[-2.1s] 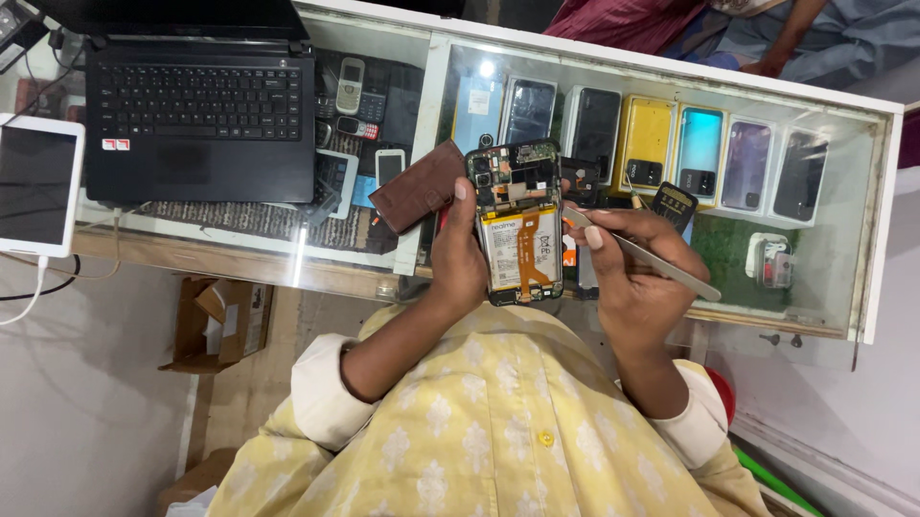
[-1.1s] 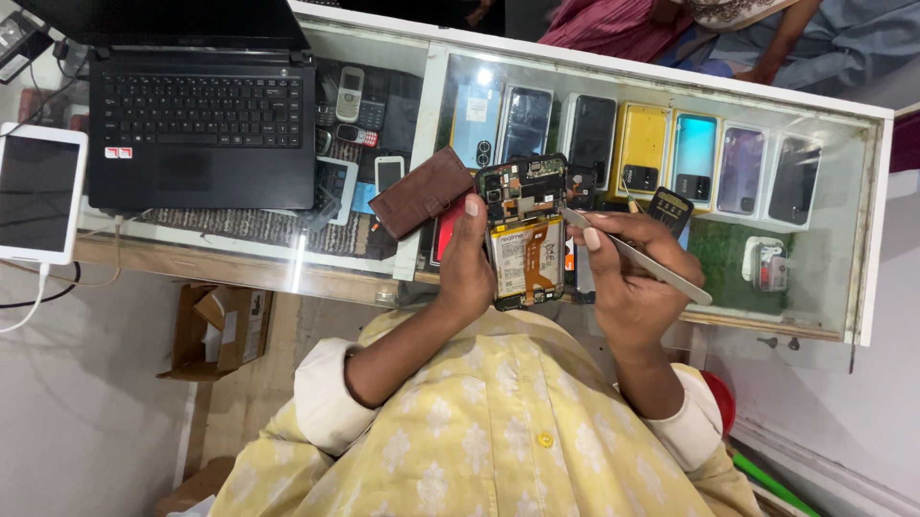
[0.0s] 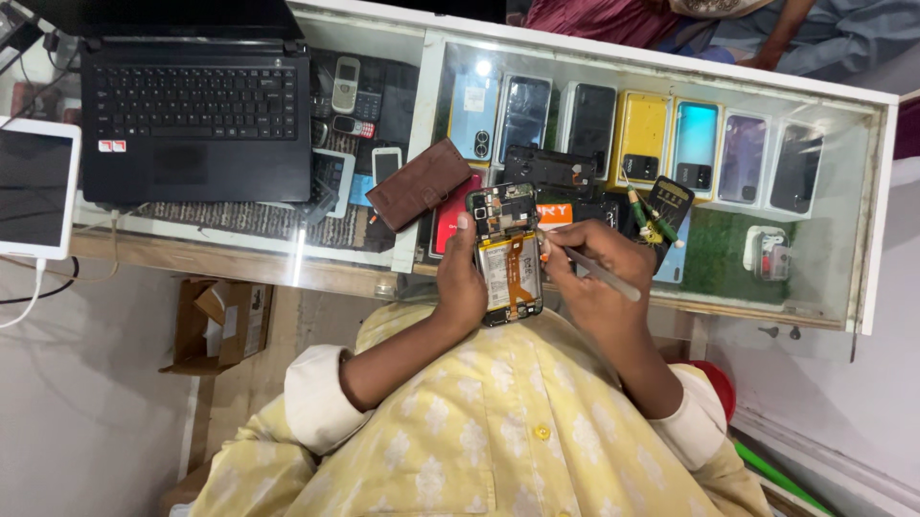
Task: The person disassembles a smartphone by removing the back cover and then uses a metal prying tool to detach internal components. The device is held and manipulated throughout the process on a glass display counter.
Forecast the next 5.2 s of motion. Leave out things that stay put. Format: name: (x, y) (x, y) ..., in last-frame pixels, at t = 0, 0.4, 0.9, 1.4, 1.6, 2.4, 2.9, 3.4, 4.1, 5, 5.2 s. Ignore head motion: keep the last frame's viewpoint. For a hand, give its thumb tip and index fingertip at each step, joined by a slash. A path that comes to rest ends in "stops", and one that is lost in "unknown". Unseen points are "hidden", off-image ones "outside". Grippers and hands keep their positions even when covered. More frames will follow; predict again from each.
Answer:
flat metal prying tool: (591, 266) (585, 275) (584, 285) (602, 255) (591, 274) (608, 256) (598, 269) (583, 286) (587, 272) (573, 301) (580, 284)
left hand: (463, 225)/(499, 222) (474, 232)/(501, 229) (485, 242)/(488, 217) (482, 242)/(481, 215) (481, 241)/(482, 215) (473, 224)/(506, 229) (501, 222)/(495, 184) (537, 246)/(506, 193) (528, 248)/(500, 198) (519, 248)/(487, 198) (521, 252)/(490, 201)
right hand: (553, 244)/(558, 235) (551, 253)/(556, 248) (554, 257)/(559, 254) (554, 248)/(552, 243) (551, 260)/(553, 255) (566, 258)/(563, 255) (554, 258)/(553, 253) (543, 270)/(544, 264) (541, 269)/(544, 269) (532, 287)/(535, 288) (531, 286)/(536, 287)

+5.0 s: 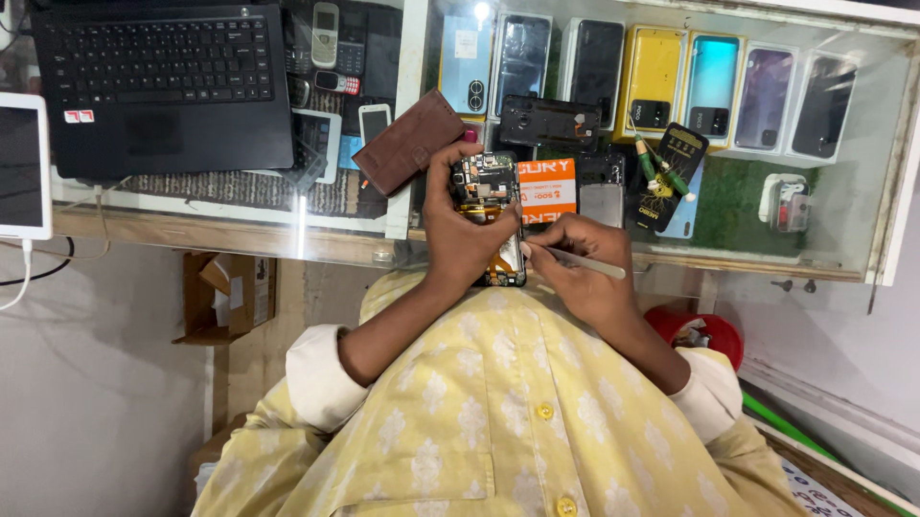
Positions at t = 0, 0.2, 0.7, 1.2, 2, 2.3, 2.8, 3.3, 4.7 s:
flat metal prying tool: (575, 260) (582, 242) (575, 249) (580, 235) (596, 236) (570, 242) (554, 231) (541, 220) (558, 215)
left hand: (515, 205)/(479, 152) (518, 209)/(482, 155) (522, 210)/(484, 152) (523, 215)/(490, 153) (517, 215)/(487, 148) (524, 216)/(487, 151) (515, 218)/(488, 153) (520, 221)/(494, 156) (532, 221)/(498, 155)
right hand: (531, 247)/(535, 247) (531, 245)/(535, 246) (527, 245)/(532, 247) (536, 246)/(538, 244) (575, 220)/(549, 241) (545, 232)/(531, 235) (520, 255)/(522, 229) (520, 252)/(515, 234) (524, 243)/(534, 236)

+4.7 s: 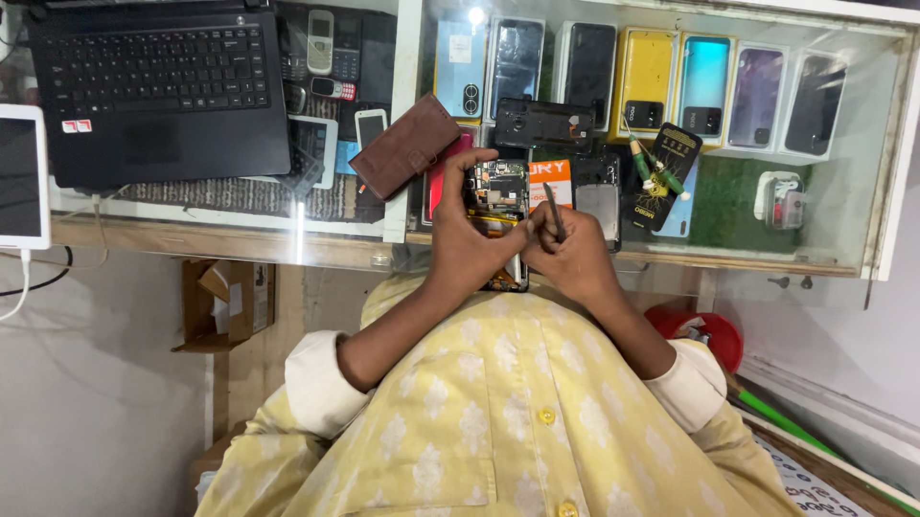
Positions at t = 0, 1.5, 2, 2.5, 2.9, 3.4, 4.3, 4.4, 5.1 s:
opened black smartphone: (499, 225) (500, 220) (506, 215) (514, 195) (516, 189) (510, 191) (509, 210) stops
flat metal prying tool: (553, 215) (546, 229) (549, 217) (581, 196) (592, 183) (585, 181) (575, 182) (573, 181) (564, 198)
white phone battery with yellow edges: (500, 250) (499, 240) (503, 235) (512, 214) (515, 207) (513, 210) (514, 232) stops
left hand: (527, 221)/(493, 157) (517, 230)/(482, 167) (522, 223)/(486, 171) (549, 202)/(499, 150) (550, 196)/(517, 138) (498, 155)/(540, 157) (473, 171)/(533, 178) stops
right hand: (521, 244)/(531, 237) (522, 238)/(545, 250) (529, 233)/(523, 240) (544, 212)/(546, 179) (547, 206)/(562, 182) (540, 199)/(540, 188) (558, 185)/(537, 201) (551, 192)/(535, 201) (517, 227)/(521, 207)

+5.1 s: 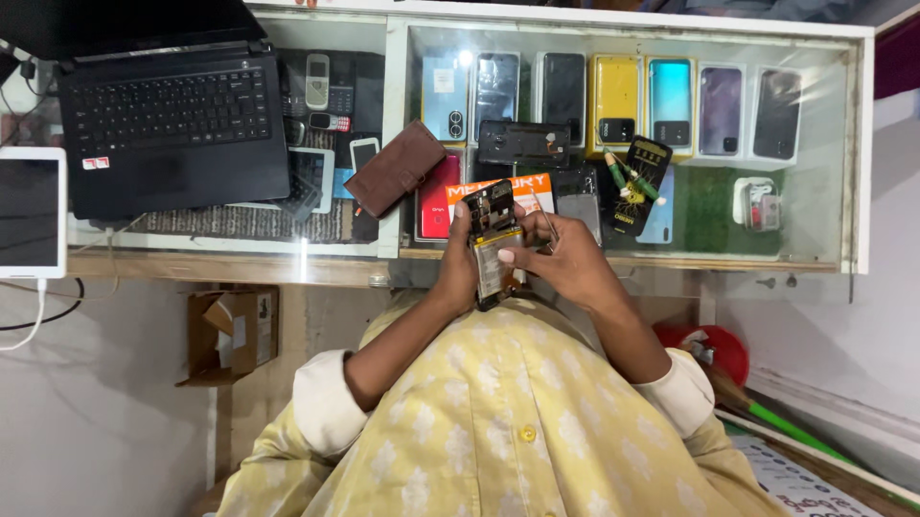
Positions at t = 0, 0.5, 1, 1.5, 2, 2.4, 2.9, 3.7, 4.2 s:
opened black smartphone: (496, 244) (504, 250) (506, 247) (497, 240) (494, 241) (479, 235) (483, 240) (494, 251) (507, 257)
flat metal prying tool: (548, 225) (554, 236) (556, 219) (557, 217) (591, 198) (566, 201) (578, 176) (595, 175) (592, 185)
white phone battery with yellow edges: (499, 263) (509, 272) (512, 270) (505, 260) (499, 261) (485, 252) (487, 261) (497, 273) (509, 279)
left hand: (457, 207)/(517, 213) (473, 210)/(525, 223) (474, 207)/(530, 219) (473, 205)/(520, 210) (471, 205)/(518, 215) (443, 195)/(497, 198) (432, 196)/(502, 203) (447, 199)/(521, 216) (474, 212)/(533, 221)
right hand: (505, 254)/(508, 235) (507, 262)/(509, 242) (514, 258)/(521, 246) (535, 226)/(523, 236) (551, 206)/(542, 207) (557, 201)/(560, 204) (582, 178)/(586, 168) (600, 181)/(606, 164) (519, 256)/(533, 236)

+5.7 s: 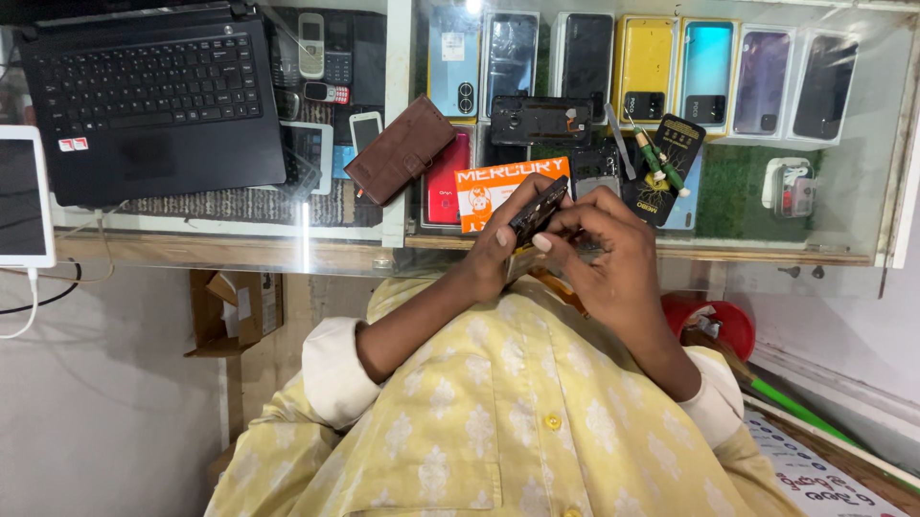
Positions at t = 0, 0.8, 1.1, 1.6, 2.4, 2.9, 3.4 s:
opened black smartphone: (529, 227) (526, 226) (529, 224) (529, 222) (512, 215) stops
white phone battery with yellow edges: (530, 258) (526, 259) (536, 254) (539, 253) (539, 255) (542, 263) (557, 247)
left hand: (504, 236)/(565, 206) (495, 195)/(553, 199) (501, 191)/(550, 194) (507, 196)/(551, 195) (483, 187)/(537, 185) (479, 172)/(539, 186) (474, 155)/(544, 183)
right hand: (538, 240)/(553, 229) (529, 238)/(538, 228) (514, 256)/(546, 230) (513, 255)/(554, 239) (513, 254)/(544, 247) (520, 257)/(541, 242) (548, 233)/(551, 222)

